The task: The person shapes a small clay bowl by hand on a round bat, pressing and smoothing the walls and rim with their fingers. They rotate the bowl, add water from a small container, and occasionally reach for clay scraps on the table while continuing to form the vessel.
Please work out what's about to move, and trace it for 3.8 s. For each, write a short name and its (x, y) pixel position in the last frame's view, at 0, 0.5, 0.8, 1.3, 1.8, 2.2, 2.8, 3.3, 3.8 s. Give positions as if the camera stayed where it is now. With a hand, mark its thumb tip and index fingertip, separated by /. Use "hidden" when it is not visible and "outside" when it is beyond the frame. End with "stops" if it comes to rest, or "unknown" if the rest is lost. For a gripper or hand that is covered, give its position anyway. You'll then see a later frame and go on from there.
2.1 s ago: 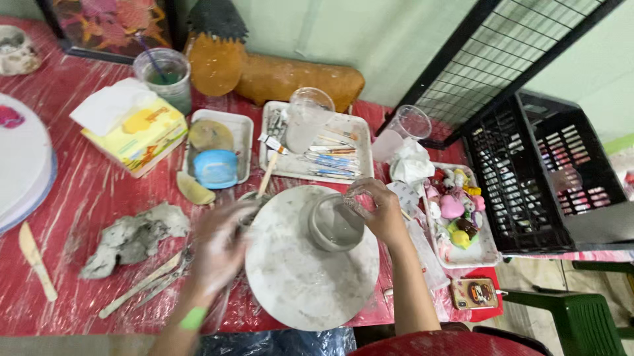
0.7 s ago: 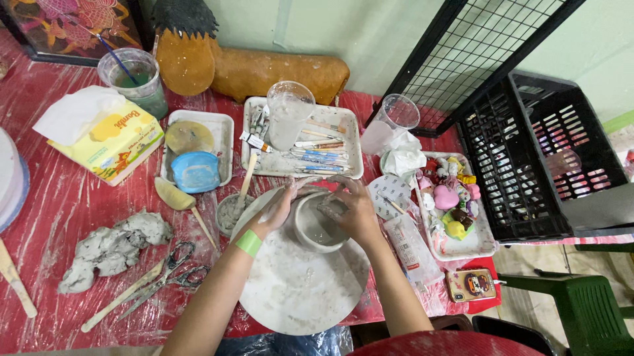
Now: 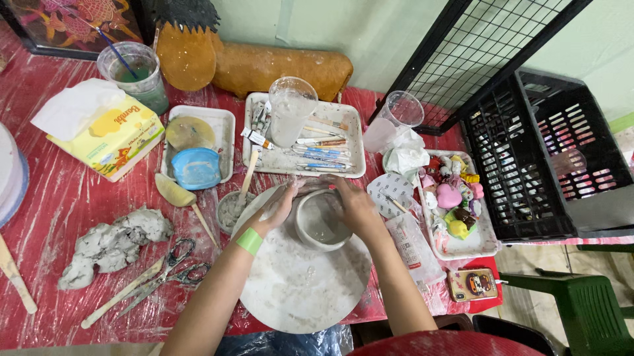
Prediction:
right hand: (333, 206)/(334, 177) (328, 201)/(330, 174) (331, 202)/(335, 170) (325, 204)/(328, 165) (330, 201)/(333, 173) (334, 208)/(339, 171) (326, 204)/(340, 165) stops

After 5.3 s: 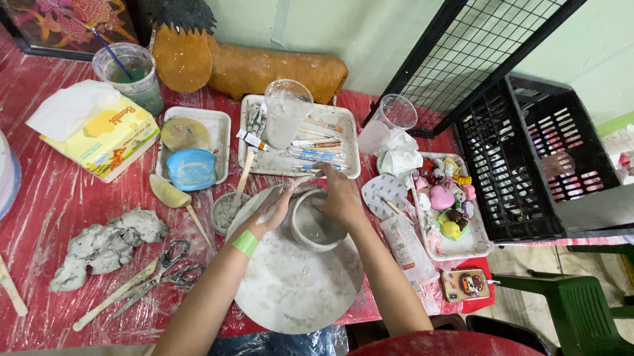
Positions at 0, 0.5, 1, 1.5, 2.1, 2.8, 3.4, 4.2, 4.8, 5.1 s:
small gray clay bowl: (319, 221) (319, 220) (318, 220) (318, 219) (318, 219) (316, 219) (315, 219) (312, 217) (303, 214) (304, 214)
left hand: (295, 181)/(309, 171) (295, 180)/(309, 171) (293, 180)/(307, 170) (292, 179)/(304, 169) (291, 182)/(301, 169) (288, 181)/(302, 168) (288, 180)/(302, 169) (284, 194)/(294, 176) (266, 221)/(263, 179) (259, 219)/(260, 179)
right hand: (318, 203)/(322, 165) (316, 202)/(321, 168) (317, 203)/(322, 169) (321, 205)/(326, 172) (322, 204)/(330, 170) (324, 203)/(327, 166) (320, 201)/(321, 162) (352, 229)/(349, 207) (358, 216)/(344, 195) (340, 255)/(345, 225)

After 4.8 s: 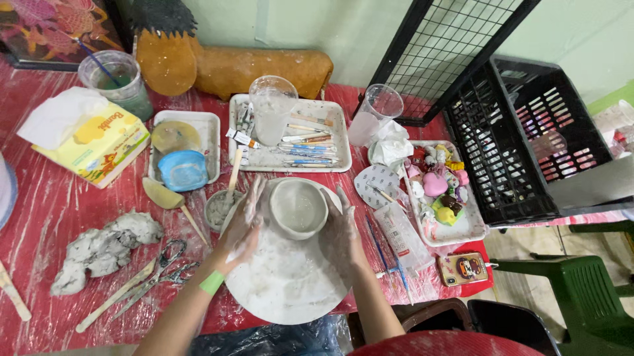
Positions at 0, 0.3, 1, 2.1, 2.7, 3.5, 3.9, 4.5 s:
small gray clay bowl: (298, 209) (299, 209) (280, 215) (302, 201) (313, 208) (315, 211) stops
left hand: (261, 218)/(257, 177) (254, 215)/(254, 178) (245, 254)/(225, 221) (264, 272)/(248, 233) (292, 242)/(271, 202) (299, 259)/(280, 216) (305, 260)/(276, 215) (303, 257)/(276, 212)
right hand: (353, 208)/(339, 189) (337, 247)/(341, 218) (339, 216)/(328, 192) (362, 211)/(355, 187) (353, 155)/(313, 161) (292, 246)/(308, 208) (319, 218)/(321, 185) (326, 201)/(321, 162)

